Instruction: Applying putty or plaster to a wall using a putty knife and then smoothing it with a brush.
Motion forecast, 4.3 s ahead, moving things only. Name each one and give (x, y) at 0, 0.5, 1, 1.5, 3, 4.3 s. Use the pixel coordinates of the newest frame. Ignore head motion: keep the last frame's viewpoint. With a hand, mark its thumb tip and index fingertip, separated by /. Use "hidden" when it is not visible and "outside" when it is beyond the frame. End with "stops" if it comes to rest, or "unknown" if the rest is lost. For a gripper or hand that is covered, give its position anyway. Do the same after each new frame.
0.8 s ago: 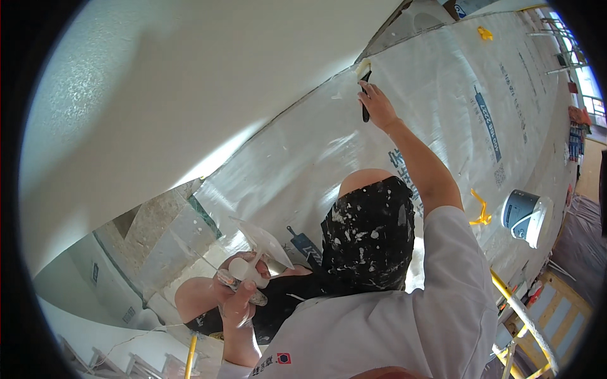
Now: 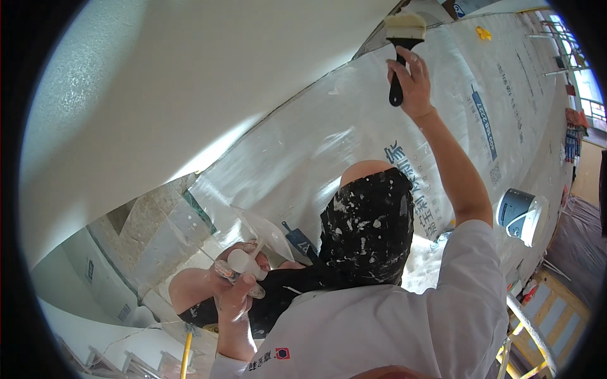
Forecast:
black-handled paint brush: (402, 49) (367, 66) (384, 64) (373, 58) (389, 100) hidden
right hand: (393, 73)/(390, 62) (366, 81)/(364, 75) (382, 85)/(378, 74) (372, 76)/(367, 65) (400, 88)/(398, 101) unknown

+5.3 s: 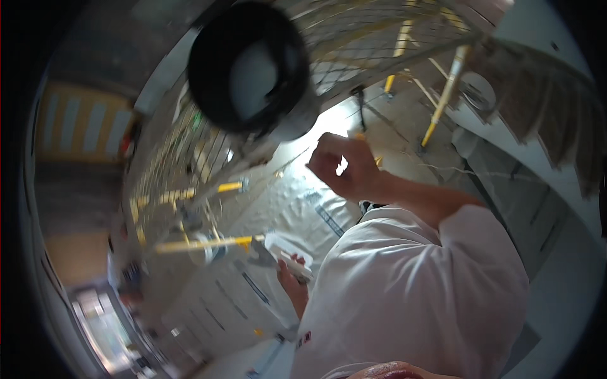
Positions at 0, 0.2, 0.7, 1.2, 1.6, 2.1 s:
putty knife and white plastic trowel bunch: (286, 258) (281, 249) (263, 275) (240, 308) (210, 323) (178, 310)
left hand: (280, 261)/(286, 255) (285, 253)/(291, 245) (268, 273)/(273, 269) (239, 306)/(245, 299) (210, 323)/(213, 317) (178, 314)/(180, 310)
right hand: (313, 165)/(320, 165) (314, 228)/(316, 222) (292, 230)/(298, 222) (249, 264)/(253, 262) (218, 325)/(209, 315) (187, 317)/(184, 311)

